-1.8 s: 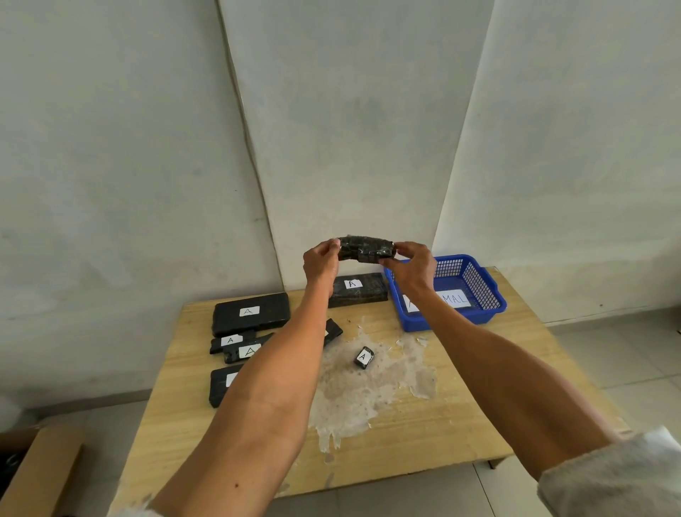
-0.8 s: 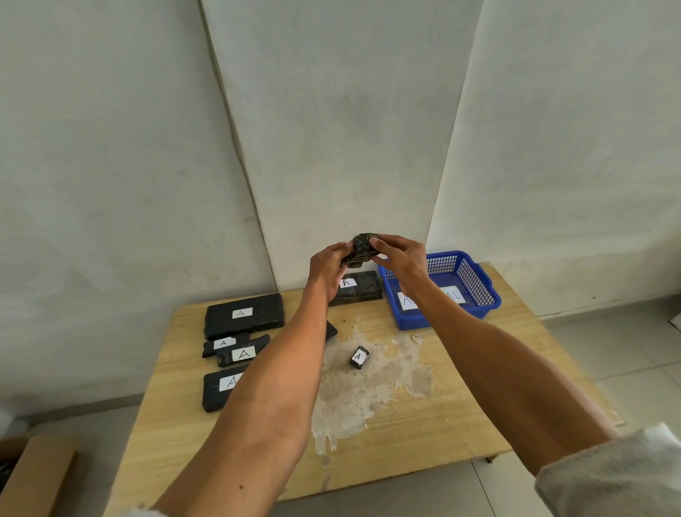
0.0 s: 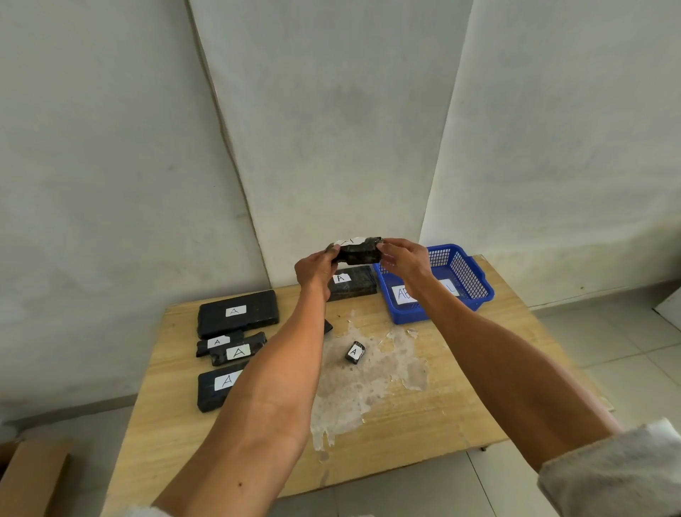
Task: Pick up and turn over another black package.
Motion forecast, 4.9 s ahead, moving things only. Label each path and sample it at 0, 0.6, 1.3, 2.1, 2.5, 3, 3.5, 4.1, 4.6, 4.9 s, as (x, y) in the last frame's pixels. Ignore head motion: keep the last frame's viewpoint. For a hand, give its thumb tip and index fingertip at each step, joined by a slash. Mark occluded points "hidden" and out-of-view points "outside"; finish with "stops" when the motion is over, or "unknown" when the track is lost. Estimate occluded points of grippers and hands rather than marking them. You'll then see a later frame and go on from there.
short thick black package labeled A: (359, 250) (366, 259) (392, 260) (398, 264) (409, 268) stops
left hand: (340, 248)/(336, 255) (354, 262)/(342, 257) (379, 264)/(369, 257) (385, 265)/(379, 264) (371, 301)/(369, 293) (377, 311)/(369, 295) stops
right hand: (381, 246)/(381, 244) (377, 259)/(387, 251) (399, 273)/(401, 254) (406, 271)/(403, 256) (420, 273)/(414, 260) stops

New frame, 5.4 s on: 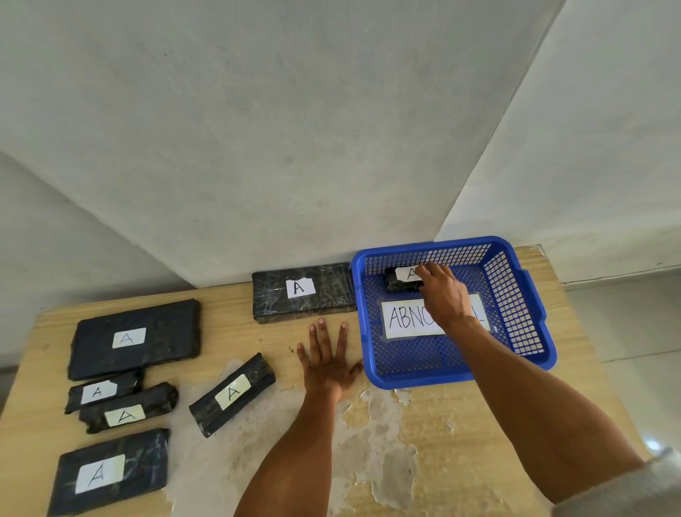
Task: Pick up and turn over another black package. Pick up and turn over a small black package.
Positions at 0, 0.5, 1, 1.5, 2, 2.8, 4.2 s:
tiny black package labeled A: hidden (301, 431) (301, 431) (301, 431) (261, 471) outside outside
left hand: (362, 360)/(338, 325) (355, 351)/(338, 324) (358, 352)/(339, 324) (331, 416)/(308, 372) (298, 468)/(271, 440) (211, 503)/(216, 451) outside/(158, 499)
right hand: (428, 293)/(420, 275) (428, 293)/(421, 274) (431, 299)/(421, 274) (389, 318)/(382, 290) (344, 455)/(327, 422) (233, 464)/(242, 446) outside/(202, 473)

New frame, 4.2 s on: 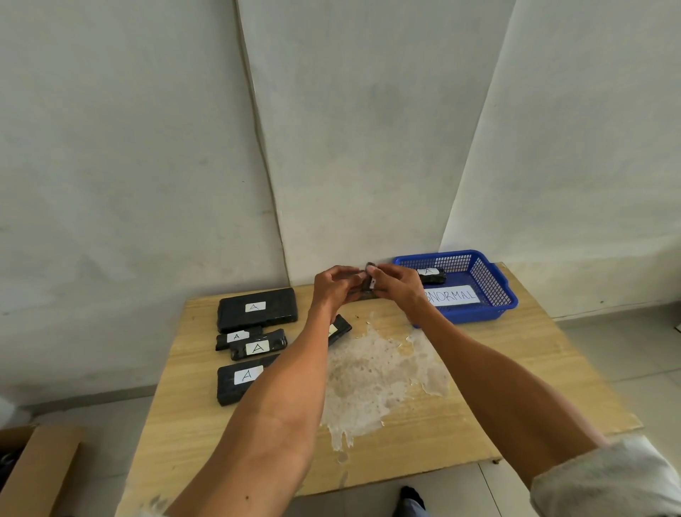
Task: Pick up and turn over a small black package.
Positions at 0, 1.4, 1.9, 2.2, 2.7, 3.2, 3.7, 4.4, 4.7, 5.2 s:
tiny black package labeled A: (369, 278) (355, 280) (356, 282) (363, 278) (362, 285) (353, 277) (366, 279) (369, 284) (364, 283) (361, 283)
left hand: (364, 277)/(360, 273) (355, 270)/(348, 281) (352, 273)/(358, 277) (357, 282)/(361, 277) (362, 284)/(358, 280) (347, 279)/(350, 282) (363, 278)/(357, 276) (367, 281)/(366, 280) (362, 290)/(359, 278) (361, 289)/(354, 275)
right hand: (369, 271)/(372, 271) (357, 296)/(364, 266) (363, 280)/(363, 270) (368, 281)/(369, 267) (366, 275)/(376, 278) (354, 295)/(364, 270) (369, 295)/(375, 274) (374, 285)/(378, 275) (372, 282)/(374, 270) (372, 290)/(375, 278)

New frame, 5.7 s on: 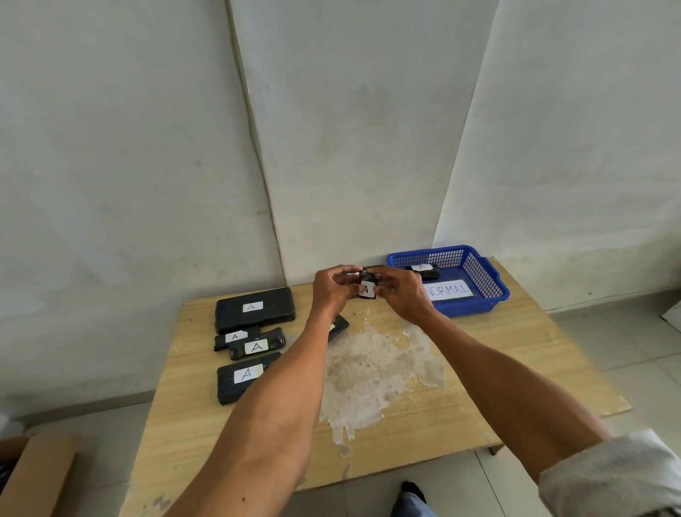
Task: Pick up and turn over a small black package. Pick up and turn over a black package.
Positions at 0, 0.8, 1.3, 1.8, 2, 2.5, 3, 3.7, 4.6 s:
tiny black package labeled A: (367, 286) (379, 294) (403, 288) (409, 272) (403, 272) stops
long flat black package labeled A: (332, 328) (332, 328) (332, 328) (332, 328) (332, 328) (332, 328) (332, 328) (332, 328) (331, 355)
left hand: (363, 293)/(359, 272) (378, 299)/(369, 285) (394, 291)/(389, 286) (385, 315)/(378, 301) (385, 311)/(378, 299) (385, 310)/(377, 299) (385, 311)/(377, 300) (376, 312)/(369, 299) (333, 363)/(318, 339)
right hand: (377, 290)/(371, 271) (377, 313)/(383, 282) (399, 297)/(407, 278) (406, 277)/(412, 270) (400, 277)/(404, 273) (401, 279)/(402, 280) (400, 278)/(402, 283) (407, 275)/(403, 268) (348, 347)/(354, 345)

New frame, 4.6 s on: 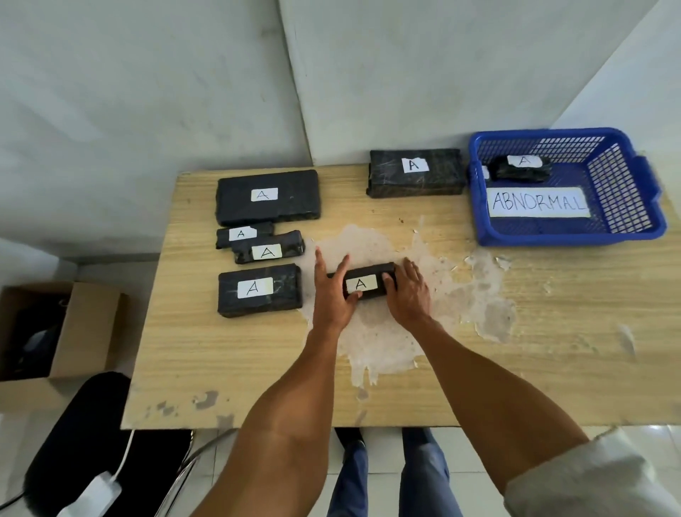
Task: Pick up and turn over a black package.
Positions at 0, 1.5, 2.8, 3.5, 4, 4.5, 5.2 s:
long flat black package labeled A: (362, 282) (372, 191) (409, 181) (398, 183) (411, 193) (412, 192) (398, 170)
left hand: (363, 292)/(347, 256) (320, 176)/(317, 177) (370, 193)/(358, 170) (352, 185)/(344, 181) (363, 204)/(361, 178) (360, 207)/(334, 172) (346, 183)/(330, 160)
right hand: (387, 273)/(394, 267) (403, 216)/(423, 175) (473, 169)/(477, 171) (450, 190)/(466, 168) (474, 183)/(480, 179) (477, 183)/(496, 180) (449, 198)/(468, 170)

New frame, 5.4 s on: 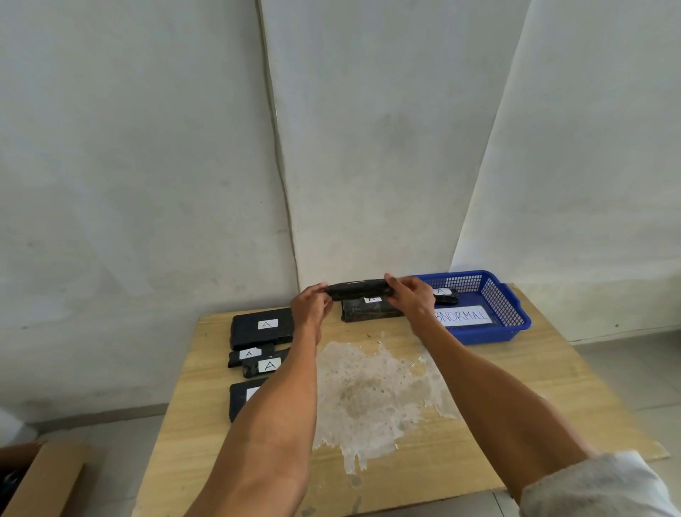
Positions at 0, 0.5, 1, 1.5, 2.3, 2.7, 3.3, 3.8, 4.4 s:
long flat black package labeled A: (356, 289) (362, 288) (361, 285) (370, 288) (359, 286) (365, 292) (374, 285) (353, 291) (354, 288)
left hand: (328, 302)/(329, 286) (335, 298)/(327, 287) (336, 292)/(328, 284) (338, 282)/(336, 274) (352, 280)/(343, 278) (354, 276)/(342, 280) (348, 285)/(346, 289) (340, 307)/(341, 301) (339, 298)/(328, 294)
right hand: (387, 279)/(393, 284) (386, 277)/(394, 280) (380, 299)/(394, 281) (370, 311)/(386, 292) (360, 304)/(365, 293) (372, 310)/(373, 296) (379, 294)/(398, 270) (363, 279)/(367, 267) (371, 287)/(370, 279)

